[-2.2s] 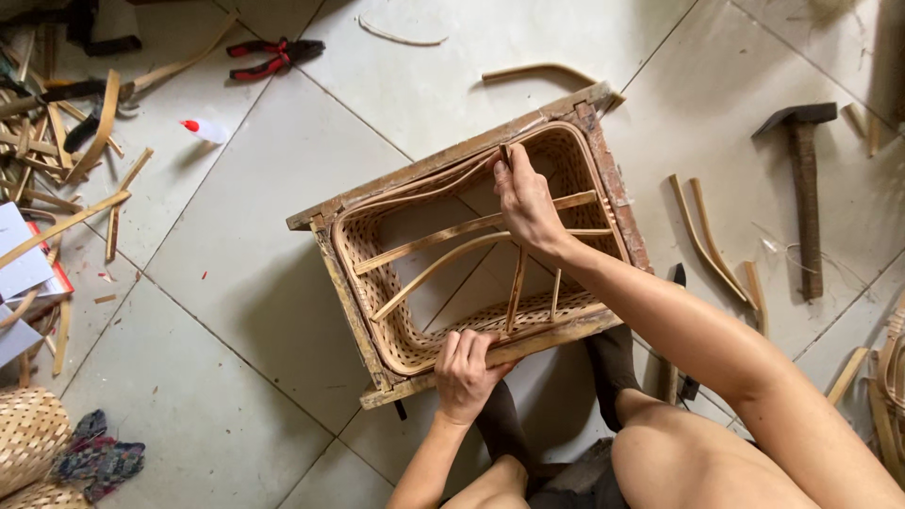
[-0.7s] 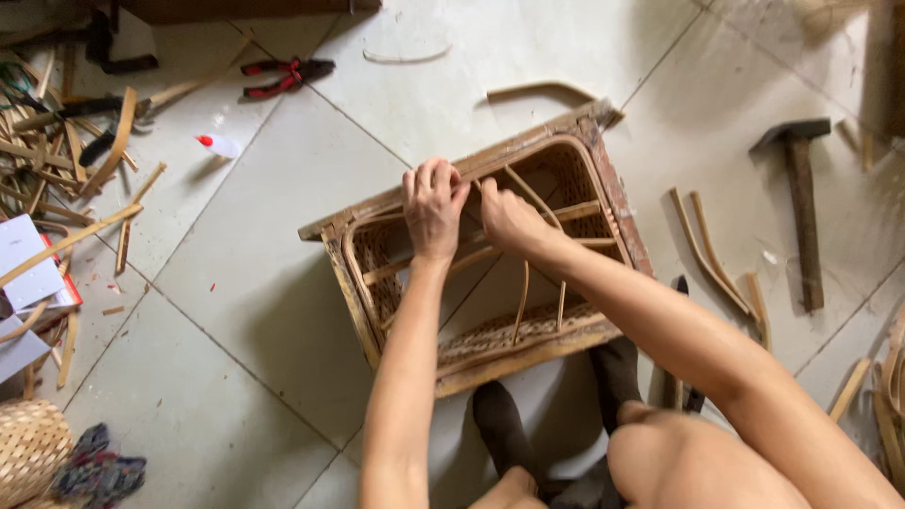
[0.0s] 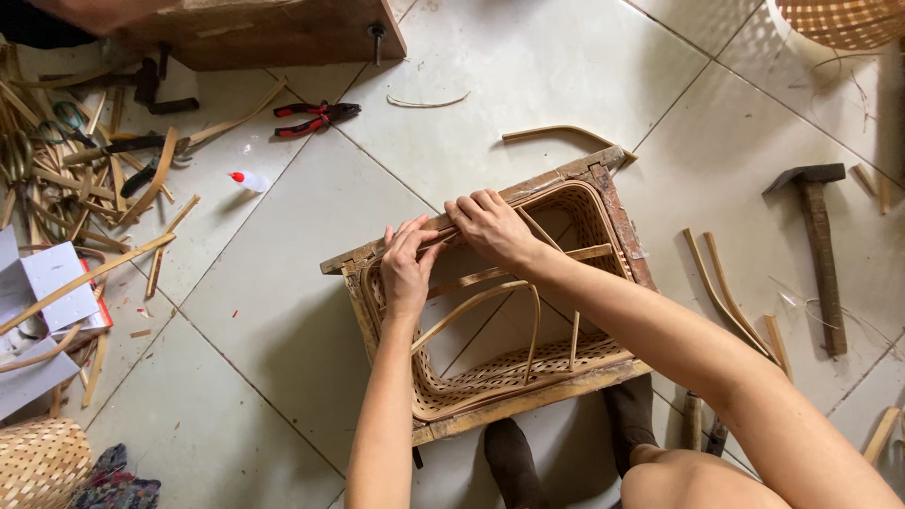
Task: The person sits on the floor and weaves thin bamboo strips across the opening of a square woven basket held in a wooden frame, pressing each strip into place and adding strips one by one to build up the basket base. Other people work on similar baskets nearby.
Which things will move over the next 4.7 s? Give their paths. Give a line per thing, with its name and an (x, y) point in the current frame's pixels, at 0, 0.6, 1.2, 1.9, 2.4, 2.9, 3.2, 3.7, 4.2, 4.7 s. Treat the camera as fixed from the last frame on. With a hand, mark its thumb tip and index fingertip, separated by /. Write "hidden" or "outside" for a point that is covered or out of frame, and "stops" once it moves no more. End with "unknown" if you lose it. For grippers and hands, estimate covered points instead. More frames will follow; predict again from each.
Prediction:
short bent bamboo strip: (534, 290) (528, 312) stops
short bent bamboo strip: (727, 290) (713, 242) (695, 181) (505, 317) (510, 314) (510, 317) (511, 319) (505, 321) (499, 319) (496, 323)
left hand: (439, 245)/(433, 235) (453, 355)/(440, 325) (517, 429)/(494, 401) (530, 429)/(505, 409) (477, 333)/(463, 320) (439, 258)/(433, 246) (437, 255)/(434, 248) (436, 255)/(430, 251) (406, 273)/(402, 266) (399, 273)/(398, 263)
right hand: (465, 228)/(449, 196) (655, 171)/(647, 167) (680, 174)/(678, 167) (476, 241)/(479, 256) (475, 255)/(484, 256) (477, 265)/(475, 255) (473, 264)/(473, 252) (463, 280)/(463, 266) (426, 257)/(414, 233) (565, 179)/(552, 169)

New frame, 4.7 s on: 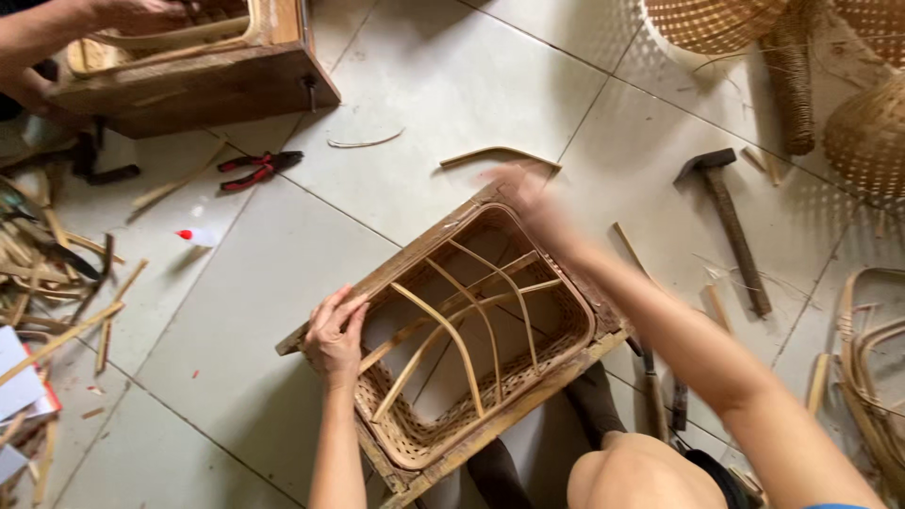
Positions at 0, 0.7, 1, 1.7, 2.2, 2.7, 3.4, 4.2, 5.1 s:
hammer with wooden handle: (728, 223) (728, 223) (728, 223) (728, 223) (728, 223) (728, 223) (728, 223) (371, 321) (393, 302)
short bent bamboo strip: (632, 254) (520, 194) (432, 347) (450, 355) (446, 356) (430, 349) stops
left hand: (360, 305)/(358, 295) (377, 295)/(371, 291) (380, 294)/(374, 288) (378, 296)/(373, 289) (376, 298)/(371, 291) (366, 305)/(366, 294) (377, 416)/(360, 405) (411, 417)/(392, 394) (411, 418)/(394, 397)
right hand: (502, 193)/(490, 186) (511, 169)/(493, 182) (398, 278)/(401, 279) (410, 306)/(412, 301) (403, 305)/(406, 304) (424, 334)/(401, 308) (704, 262)/(700, 255) (442, 308)/(407, 276) (465, 302)/(427, 276)

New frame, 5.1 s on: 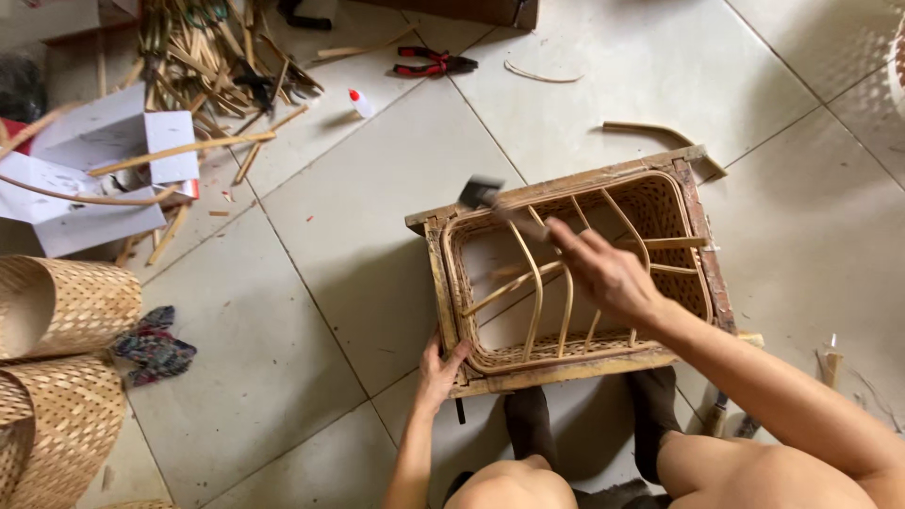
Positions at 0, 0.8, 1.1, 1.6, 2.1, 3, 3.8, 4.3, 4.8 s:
woven basket in wooden frame: (577, 271) (577, 271) (577, 271) (577, 271) (577, 271) (577, 271) (553, 298) (562, 312) (565, 324)
hammer with wooden handle: (526, 223) (720, 209) (740, 247) (773, 290) (781, 285) stops
long flat bamboo strip: (587, 254) (587, 254) (587, 254) (587, 254) (561, 257) (838, 164) (806, 232) stops
left hand: (467, 341)/(452, 320) (447, 349)/(443, 343) (451, 347)/(427, 328) (467, 338)/(460, 320) (454, 334)/(442, 312) (433, 329)/(421, 307) (413, 332)/(408, 302) (409, 339)/(406, 325) (391, 354)/(407, 345)
right hand: (570, 260)/(551, 220) (725, 261)/(736, 220) (741, 295)/(758, 259) (757, 311)/(783, 302) (632, 267)/(641, 258) (652, 340)/(659, 327) (705, 269)/(694, 254) (678, 286)/(680, 265) (689, 319)/(697, 284)

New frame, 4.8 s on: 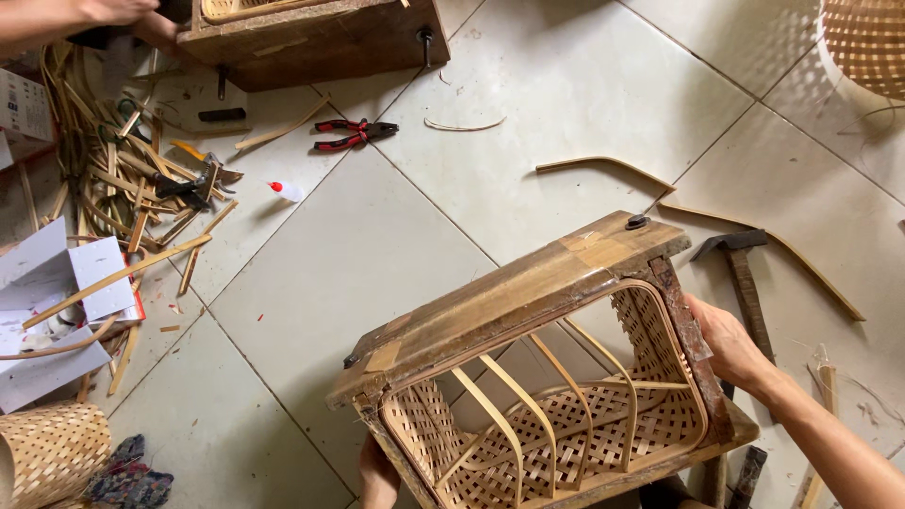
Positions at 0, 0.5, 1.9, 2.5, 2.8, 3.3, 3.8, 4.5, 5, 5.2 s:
woven basket in wooden frame: (540, 382) (538, 372) (532, 353) stops
dark-bladed knife with wooden handle: (718, 464) (718, 464) (718, 464) (718, 464) (718, 464) (718, 464) (718, 464) (718, 464) (726, 435) (742, 329)
short bent bamboo strip: (631, 385) (631, 385) (570, 398) (541, 385) (520, 385) (588, 381) (764, 344) (801, 333) (722, 317) (722, 317)
short bent bamboo strip: (585, 403) (585, 403) (558, 397) (523, 376) (511, 381) (583, 384) (758, 346) (793, 334) (721, 321) (721, 321)
short bent bamboo strip: (544, 421) (544, 421) (544, 421) (505, 353) (498, 366) (580, 393) (751, 349) (787, 336) (714, 323) (714, 323)
short bent bamboo strip: (512, 436) (512, 436) (512, 436) (512, 436) (512, 436) (564, 356) (744, 351) (777, 337) (715, 331) (715, 331)
left hand: (380, 426)/(396, 411) (396, 409)/(385, 385) (438, 297)/(436, 286) (435, 299)/(433, 289) (438, 299)/(434, 288) (436, 298)/(431, 285) (482, 291)/(482, 272) (479, 305)/(474, 282) (498, 309)/(491, 277) (505, 309)/(498, 274)
right hand: (672, 342)/(673, 303) (664, 309)/(659, 279) (516, 274)/(529, 270) (494, 298)/(496, 300) (476, 316)/(480, 302) (545, 288)/(529, 274) (724, 299)/(732, 299) (715, 329)/(732, 308) (719, 372)/(730, 362) (724, 292)/(717, 280)

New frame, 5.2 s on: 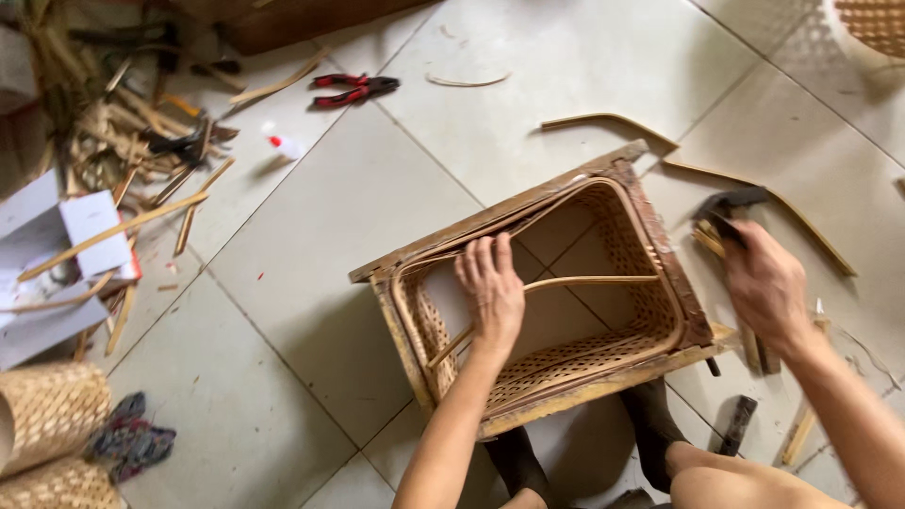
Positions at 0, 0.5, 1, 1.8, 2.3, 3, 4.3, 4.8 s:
dark-bladed knife with wooden handle: (749, 262) (490, 222) (487, 231) (511, 211) (512, 212) (540, 204) (661, 143) (682, 141)
left hand: (506, 269)/(501, 233) (525, 265)/(499, 236) (521, 264)/(506, 237) (513, 260)/(491, 241) (509, 265)/(484, 246) (511, 275)/(502, 243) (496, 284)/(497, 240) (489, 277)/(491, 237)
right hand: (721, 250)/(715, 239) (458, 256)/(435, 246) (451, 254)/(456, 240) (477, 245)/(473, 229) (470, 246)/(467, 230) (499, 231)/(501, 216) (592, 182)/(591, 177) (600, 177)/(593, 175)

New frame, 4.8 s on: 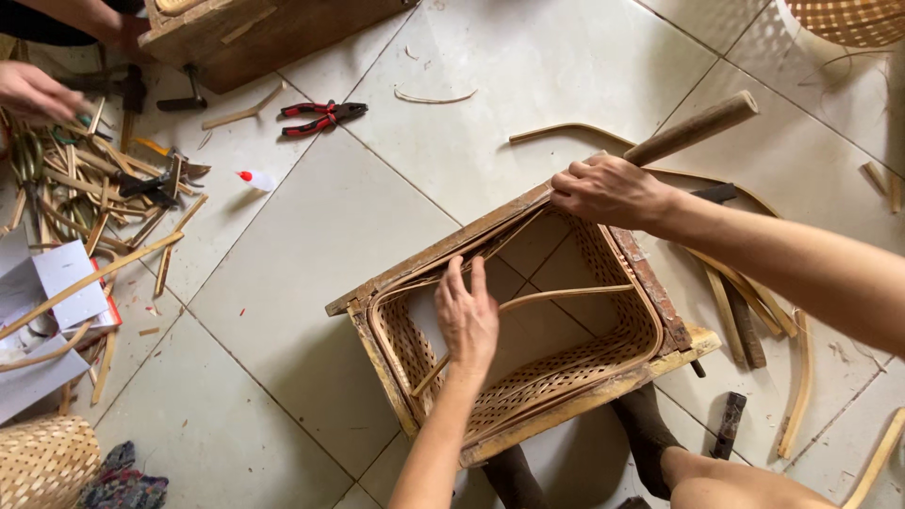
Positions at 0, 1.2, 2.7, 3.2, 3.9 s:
dark-bladed knife with wooden handle: (633, 158) (652, 149) (603, 135) (616, 132) (465, 225)
left hand: (473, 292)/(470, 253) (462, 253)/(457, 251) (465, 253)/(458, 247) (427, 267)/(421, 264) (393, 296)/(368, 305)
right hand: (573, 185)/(566, 184) (581, 182)/(568, 176) (536, 199)/(555, 190) (544, 200)/(563, 185) (418, 263)/(419, 254)

